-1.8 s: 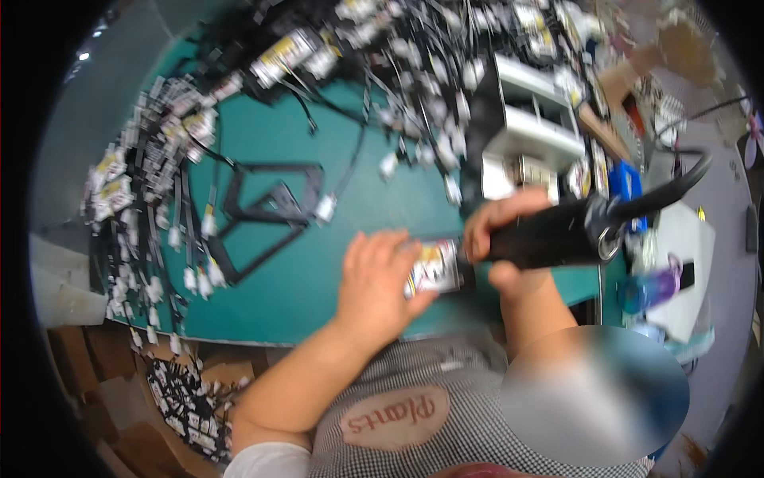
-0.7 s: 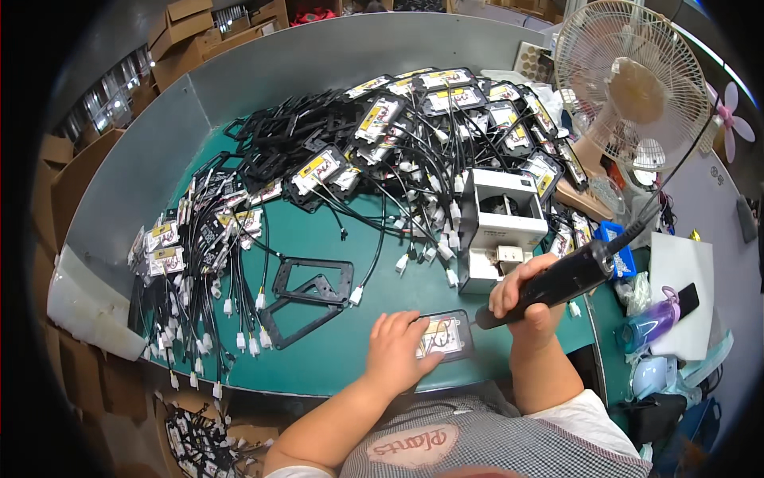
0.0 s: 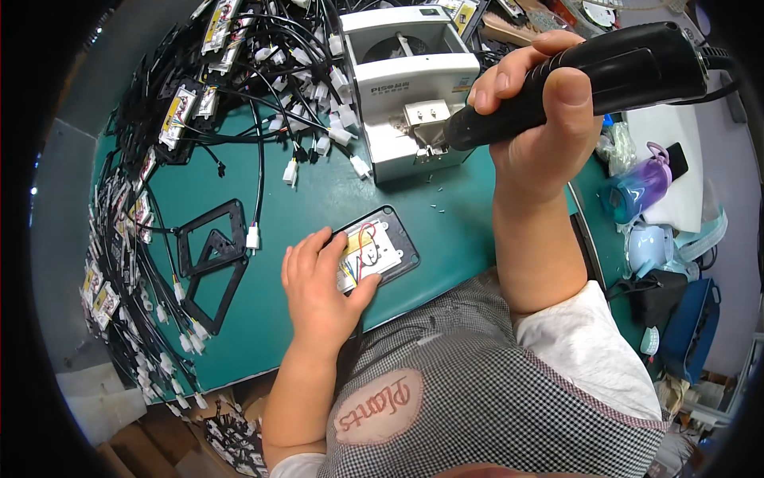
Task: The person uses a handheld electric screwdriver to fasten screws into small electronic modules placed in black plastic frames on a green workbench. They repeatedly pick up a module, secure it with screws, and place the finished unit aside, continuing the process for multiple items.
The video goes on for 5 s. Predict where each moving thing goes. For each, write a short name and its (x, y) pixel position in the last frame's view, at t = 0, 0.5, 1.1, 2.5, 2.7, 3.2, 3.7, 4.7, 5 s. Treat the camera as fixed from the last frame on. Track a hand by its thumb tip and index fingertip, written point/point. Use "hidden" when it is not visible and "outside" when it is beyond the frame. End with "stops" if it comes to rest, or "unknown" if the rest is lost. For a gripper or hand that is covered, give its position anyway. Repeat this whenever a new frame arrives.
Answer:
black electric screwdriver: (579, 84) (509, 98) (466, 208) (495, 146) (449, 220) (319, 290) (297, 319) (440, 160) (434, 161)
wired module in black frame: (368, 252) (369, 252) (374, 245) (377, 246) (364, 252) (349, 252) (343, 253) (210, 67) (209, 44)
left hand: (369, 279)/(340, 239) (366, 279)/(340, 239) (366, 275)/(341, 237) (373, 283)/(340, 237) (343, 294)/(313, 245) (330, 293)/(307, 254) (334, 294)/(310, 257) (138, 126)/(125, 73) (140, 32)/(131, 13)
right hand: (583, 86)/(536, 36) (557, 81)/(483, 51) (529, 237)/(440, 168) (594, 140)/(471, 77) (586, 250)/(417, 154) (356, 326)/(284, 240) (300, 377)/(269, 289) (525, 154)/(420, 127) (492, 192)/(407, 142)

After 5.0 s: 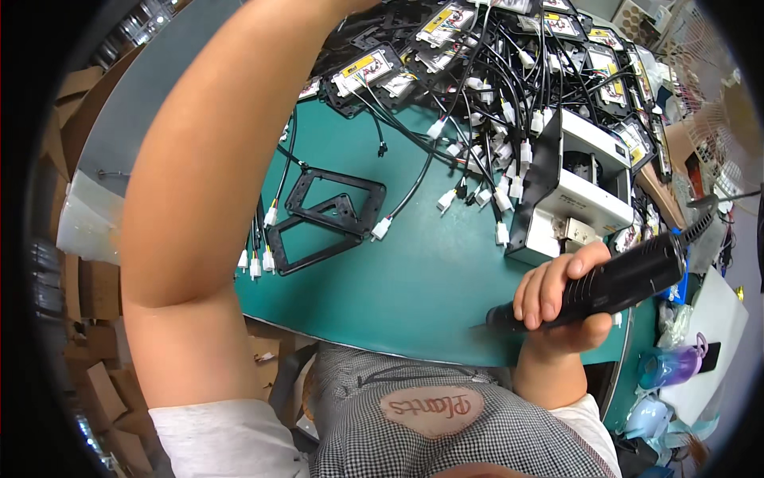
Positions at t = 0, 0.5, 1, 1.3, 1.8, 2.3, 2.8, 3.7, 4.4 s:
black electric screwdriver: (591, 289) (579, 282) (576, 277) (572, 277) (562, 267) (572, 262) (581, 260) (574, 263) (577, 256)
wired module in black frame: (474, 52) (466, 21) stops
black plastic frame: hidden hidden (317, 58) (310, 81) (305, 109) (413, 250) (447, 284) (443, 295) (443, 295)
black plastic frame: hidden hidden hidden (317, 102) (308, 124) stops
left hand: outside (320, 60)/(304, 53) (336, 68)/(310, 69) (312, 106)/(294, 106) (274, 103)/(273, 104) (364, 264)/(369, 263) (412, 309)/(431, 296) (392, 280)/(396, 253) (258, 135)/(237, 115)
right hand: (611, 331)/(579, 262) (572, 332)/(547, 266) (561, 332)/(540, 265) (566, 318)/(543, 264) (580, 287)/(552, 234) (611, 264)/(574, 220) (634, 256)/(591, 219) (627, 265)/(584, 219) (595, 274)/(564, 235)

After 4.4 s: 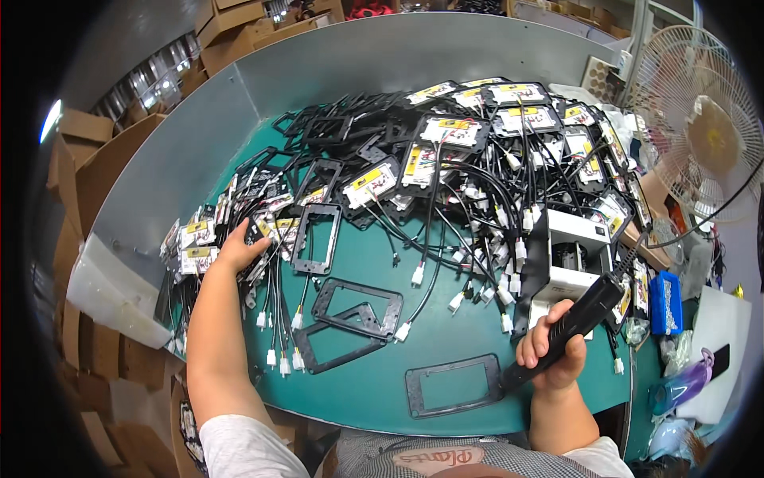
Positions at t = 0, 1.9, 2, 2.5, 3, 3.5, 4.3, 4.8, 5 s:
black electric screwdriver: (567, 332) (583, 330) (582, 330) (580, 334) (585, 336) (661, 325) (633, 243) (649, 334) (647, 330)
black plastic frame: (454, 385) (454, 385) (454, 385) (454, 385) (466, 380) (480, 379) stops
white wired electronic module: (245, 233) (435, 378) (433, 376) (437, 371) (463, 383) (476, 381) stops
left hand: (267, 244)/(244, 220) (411, 395)/(431, 356) (411, 398)/(429, 357) (417, 389)/(430, 363) (444, 402)/(460, 382) (455, 401)/(471, 380) (459, 402)/(477, 379) stops
right hand: (583, 343)/(554, 317) (623, 311)/(590, 296) (623, 311)/(590, 296) (623, 318)/(587, 303) (634, 325)/(593, 299) (690, 314)/(672, 285) (621, 231)/(626, 228) (670, 352)/(656, 300) (668, 339)/(652, 296)

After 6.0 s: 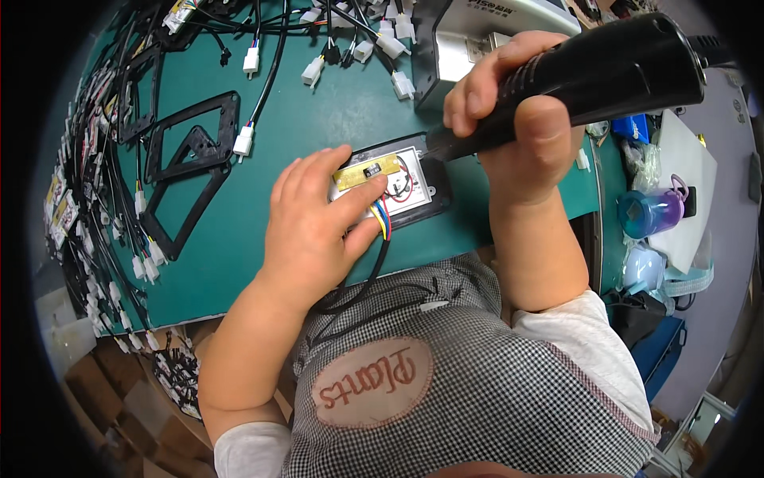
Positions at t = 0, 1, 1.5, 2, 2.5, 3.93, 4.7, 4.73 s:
black electric screwdriver: (567, 90) (649, 103) (665, 98) (660, 101) (683, 139) (644, 208) (627, 232) (626, 234)
black plastic frame: (392, 185) (393, 186) (395, 186) (394, 184) (388, 189) (373, 192) stops
left hand: (362, 224)/(378, 182) (360, 224)/(375, 185) (360, 226)/(375, 185) (360, 226)/(375, 184) (356, 226)/(370, 176) (455, 235)/(449, 208) (437, 257)/(437, 245) (430, 249)/(431, 226)
right hand: (546, 120)/(504, 46) (658, 116)/(607, 49) (715, 143)/(667, 56) (710, 145)/(660, 59) (717, 199)/(674, 95) (706, 271)/(695, 169) (704, 301)/(683, 189) (701, 302)/(680, 186)

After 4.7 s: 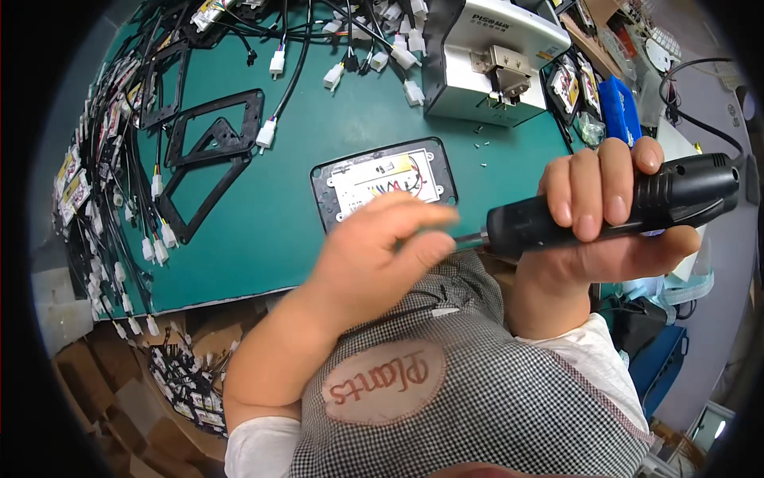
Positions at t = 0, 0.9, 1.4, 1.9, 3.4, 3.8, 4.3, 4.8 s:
black electric screwdriver: (612, 206) (564, 160) (652, 114) (644, 99) (406, 148) (370, 154) (476, 111) (532, 80)
black plastic frame: (384, 186) (399, 183) (400, 182) (397, 183) (357, 195) (380, 223) (362, 190) hidden
white wired electronic module: (384, 185) (395, 182) (394, 182) (390, 183) (352, 182) (386, 220) (359, 187) hidden
left hand: (436, 234)/(437, 214) (377, 217)/(379, 190) (372, 218)/(376, 192) (373, 219)/(375, 192) (358, 217)/(346, 147) (366, 220)/(354, 159) (340, 223)/(339, 173) unknown
right hand: (693, 265)/(655, 155) (526, 206)/(505, 114) (709, 150)/(668, 76) (688, 109)/(650, 61) (379, 214)/(360, 107) (319, 251)/(321, 136) (493, 183)/(428, 85) (624, 104)/(514, 47)

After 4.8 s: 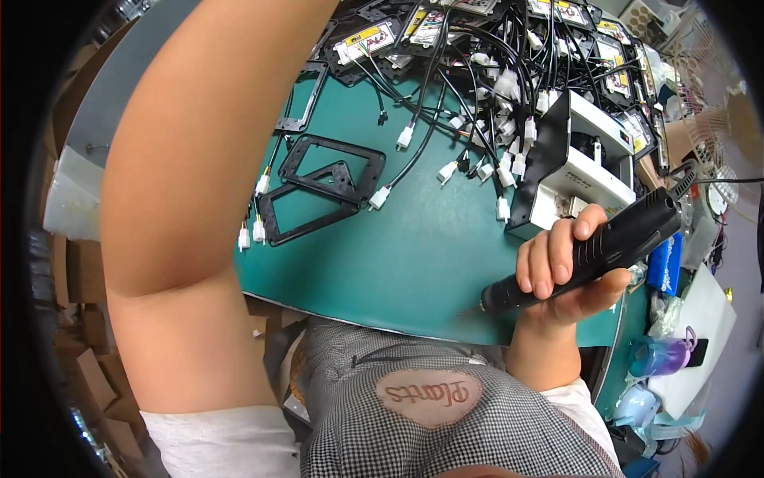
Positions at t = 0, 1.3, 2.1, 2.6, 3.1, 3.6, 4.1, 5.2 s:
black electric screwdriver: (585, 253) (575, 246) (568, 239) (566, 239) (593, 245) (605, 245) (638, 267) (608, 268)
black plastic frame: (301, 98) (432, 277) (432, 276) (432, 276) (432, 276) (445, 276) (454, 277) (474, 280)
white wired electronic module: hidden hidden (224, 93) (203, 36) (128, 119) (449, 276) (449, 274) (467, 278)
left hand: outside (403, 317)/(415, 304) (228, 108)/(238, 78) (215, 45)/(204, 32) (156, 163)/(162, 77) (436, 305)/(453, 275) (437, 300)/(452, 273) (454, 301)/(470, 275)
right hand: (636, 283)/(584, 225) (640, 257)/(587, 203) (619, 254)/(571, 212) (616, 254)/(568, 210) (652, 252)/(610, 201) (665, 254)/(632, 209) (689, 302)/(668, 237) (629, 300)/(613, 225)

